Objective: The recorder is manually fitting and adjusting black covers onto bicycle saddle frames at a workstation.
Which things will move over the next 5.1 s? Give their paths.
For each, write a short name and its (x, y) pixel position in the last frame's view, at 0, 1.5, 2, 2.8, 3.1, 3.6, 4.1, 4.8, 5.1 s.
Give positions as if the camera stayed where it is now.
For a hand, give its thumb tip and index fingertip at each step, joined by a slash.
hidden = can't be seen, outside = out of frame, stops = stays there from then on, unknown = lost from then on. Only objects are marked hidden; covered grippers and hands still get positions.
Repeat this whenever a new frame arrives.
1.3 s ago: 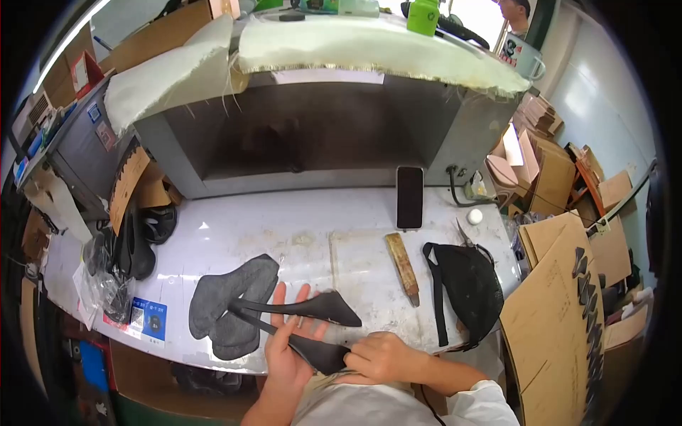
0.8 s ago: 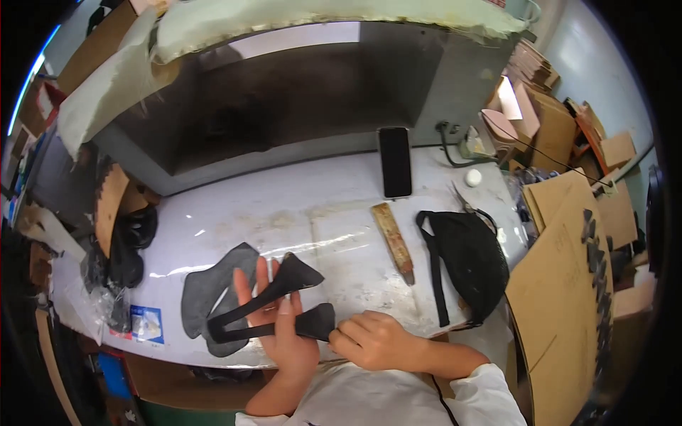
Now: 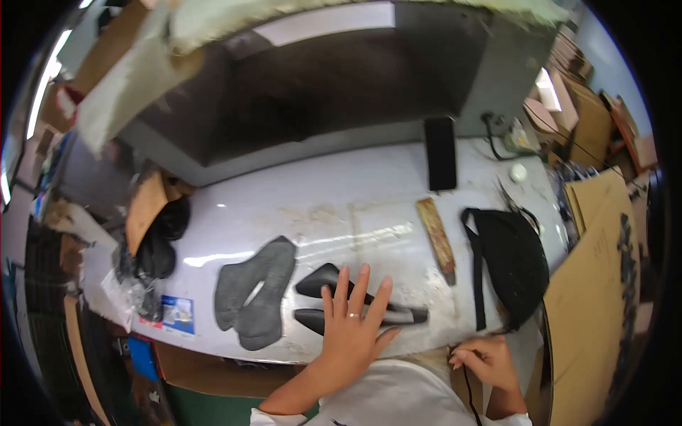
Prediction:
black split saddle frame: (339, 302) (338, 321) (338, 321) (338, 321) (338, 321) (338, 321) (338, 316) (339, 310) (339, 308)
black fabric saddle cover with gray backing: (256, 293) (260, 289) (239, 302) (334, 391) (390, 391) (368, 326) (352, 315) stops
left hand: (388, 329)/(384, 281) (225, 287)/(235, 284) (218, 306)/(222, 301) (334, 400)/(329, 386) (352, 389)/(367, 358) (343, 362)/(329, 337) (327, 341)/(309, 299) (319, 324)/(288, 291) (328, 332)/(285, 311)
right hand: (461, 353)/(459, 354) (304, 270)/(305, 256) (250, 299)/(257, 288) (336, 406)/(346, 391) (463, 400)/(465, 389) (445, 324)/(449, 331) (417, 313)/(429, 320) (412, 310)/(424, 314) (412, 310)/(416, 311)

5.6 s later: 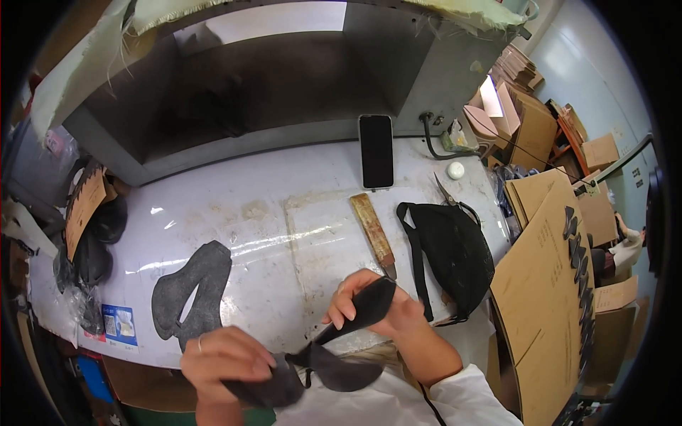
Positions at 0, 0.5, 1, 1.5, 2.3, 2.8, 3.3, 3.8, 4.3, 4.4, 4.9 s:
black split saddle frame: (357, 309) (351, 329) (360, 343) (399, 346) (393, 311) (405, 321) (393, 315) (401, 315) (398, 304) (396, 302) (348, 327)
black fabric saddle cover with gray backing: (304, 371) (302, 333) (341, 361) (356, 354) (395, 380) (398, 379) (397, 369) (400, 358) (392, 342) (389, 337) (359, 325)
left hand: (270, 375)/(266, 369) (332, 371)/(330, 366) (287, 352)/(288, 345) (307, 354)/(313, 349) (317, 356)/(324, 349) (331, 368)/(333, 359) (329, 360)/(338, 341) (322, 372)/(334, 350) (324, 375)/(329, 352) (329, 377)/(331, 352) (316, 318)/(285, 276)
right hand: (414, 291)/(340, 285) (377, 339)/(389, 301) (397, 353)/(411, 314) (366, 343)/(365, 333) (353, 370)/(337, 354) (363, 367)/(361, 354) (347, 370)/(342, 362) (355, 347)/(352, 343) (348, 354)/(338, 334) (346, 353)/(336, 339) (374, 379)/(366, 367)

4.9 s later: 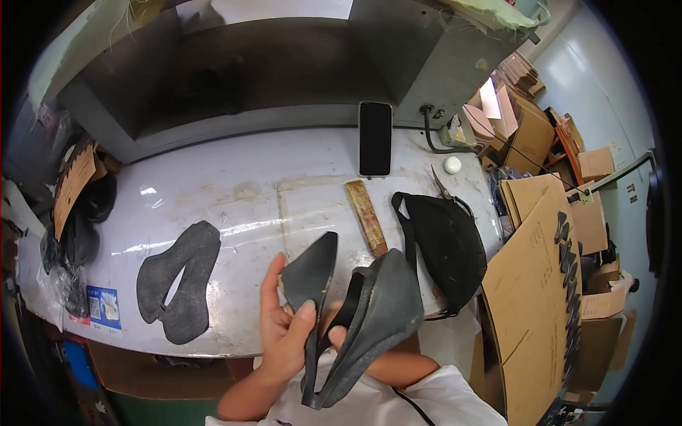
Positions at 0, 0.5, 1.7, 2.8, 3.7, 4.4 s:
black split saddle frame: (346, 314) (346, 307) (332, 360) (335, 327) (323, 338) (335, 351)
black fabric saddle cover with gray backing: (352, 314) (348, 307) (347, 372) (329, 298) (317, 304) (347, 318)
left hand: (308, 304)/(277, 259) (309, 316)/(275, 272) (325, 362)/(327, 304) (315, 344)/(266, 289) (260, 360)/(268, 346) (325, 363)/(316, 295)
right hand: (365, 371)/(357, 358) (308, 341)/(308, 331) (340, 359)/(345, 352) (385, 320)/(374, 294) (385, 289)/(373, 312) (354, 328)/(351, 332)

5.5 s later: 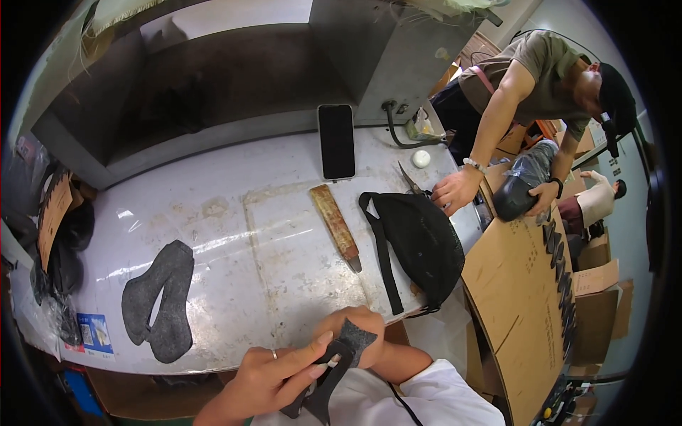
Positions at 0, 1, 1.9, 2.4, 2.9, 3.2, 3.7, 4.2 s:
black split saddle frame: (320, 383) (332, 364) (332, 355) (336, 352) (314, 326) (322, 327) (267, 287) (248, 281)
black fabric saddle cover with gray backing: (346, 346) (334, 359) (326, 372) (319, 383) (309, 326) (315, 317) (261, 292) (234, 267)
left hand: (319, 370)/(327, 339) (302, 372)/(311, 341) (294, 377)/(298, 345) (304, 379)/(304, 332) (286, 351)/(270, 310) (298, 358)/(281, 316) (255, 323)/(212, 286) (240, 318)/(198, 285)
right hand: (321, 351)/(326, 344) (329, 328)/(315, 336) (303, 368)/(284, 357) (320, 380)/(300, 354) (299, 378)/(274, 331) (304, 337)/(295, 282) (302, 347)/(317, 376) (300, 353)/(300, 369)

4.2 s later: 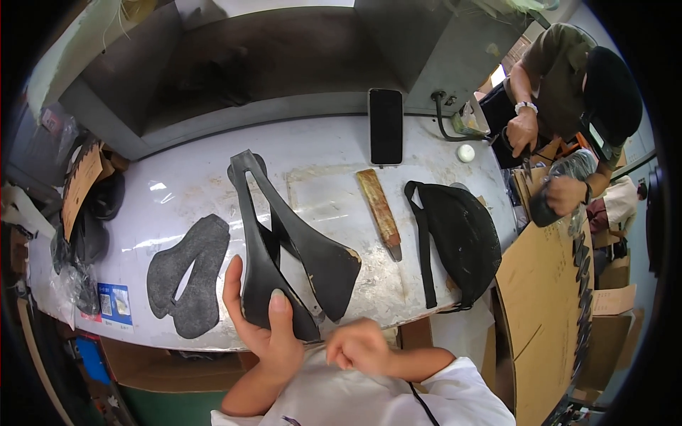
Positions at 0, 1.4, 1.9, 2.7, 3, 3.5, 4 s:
black split saddle frame: (293, 261) (232, 288) hidden hidden hidden hidden hidden
black fabric saddle cover with gray backing: (279, 245) (255, 290) (260, 307) (260, 335) (297, 323) (303, 343) (257, 333)
left hand: (280, 299)/(237, 261) (245, 307)/(229, 279) (297, 340)/(282, 281) (312, 356)/(305, 317) (318, 363)/(307, 323) (265, 385)/(279, 366) (224, 295)/(269, 283)
right hand: (334, 340)/(330, 356) (331, 366)/(333, 349) (309, 313)/(315, 311) (314, 308)/(313, 324) (319, 307)/(331, 318) (338, 316)/(315, 336) (315, 308)/(321, 315)

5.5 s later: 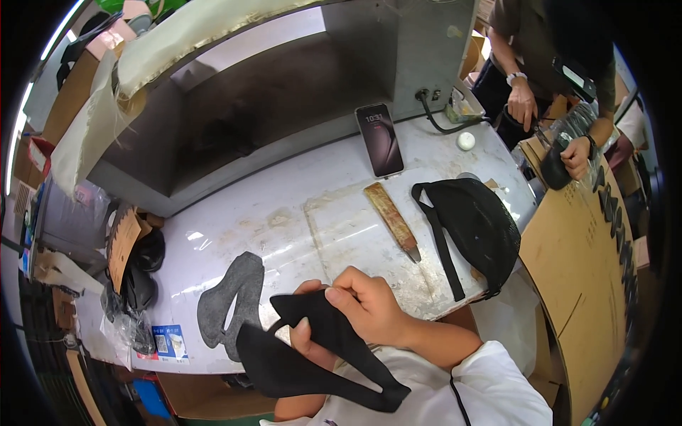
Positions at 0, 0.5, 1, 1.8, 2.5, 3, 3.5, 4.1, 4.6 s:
black fabric saddle cover with gray backing: (314, 357) (335, 361) (308, 345) (316, 346) (259, 310) (263, 328) (306, 355) (361, 363) (353, 347)
left hand: (289, 323)/(316, 282) (323, 338)/(327, 311) (299, 326)/(312, 314) (286, 317)/(300, 301) (311, 322)/(308, 298) (309, 336)/(311, 314) (316, 326)/(295, 294) (319, 316)/(327, 322) (324, 300)/(327, 299)
right hand: (331, 293)/(338, 299) (326, 301)/(331, 304) (345, 328)/(360, 343) (351, 333)/(357, 356) (368, 317)/(359, 292) (346, 327)/(357, 311) (371, 299)/(369, 263) (339, 312)/(337, 286) (338, 298)/(349, 308)

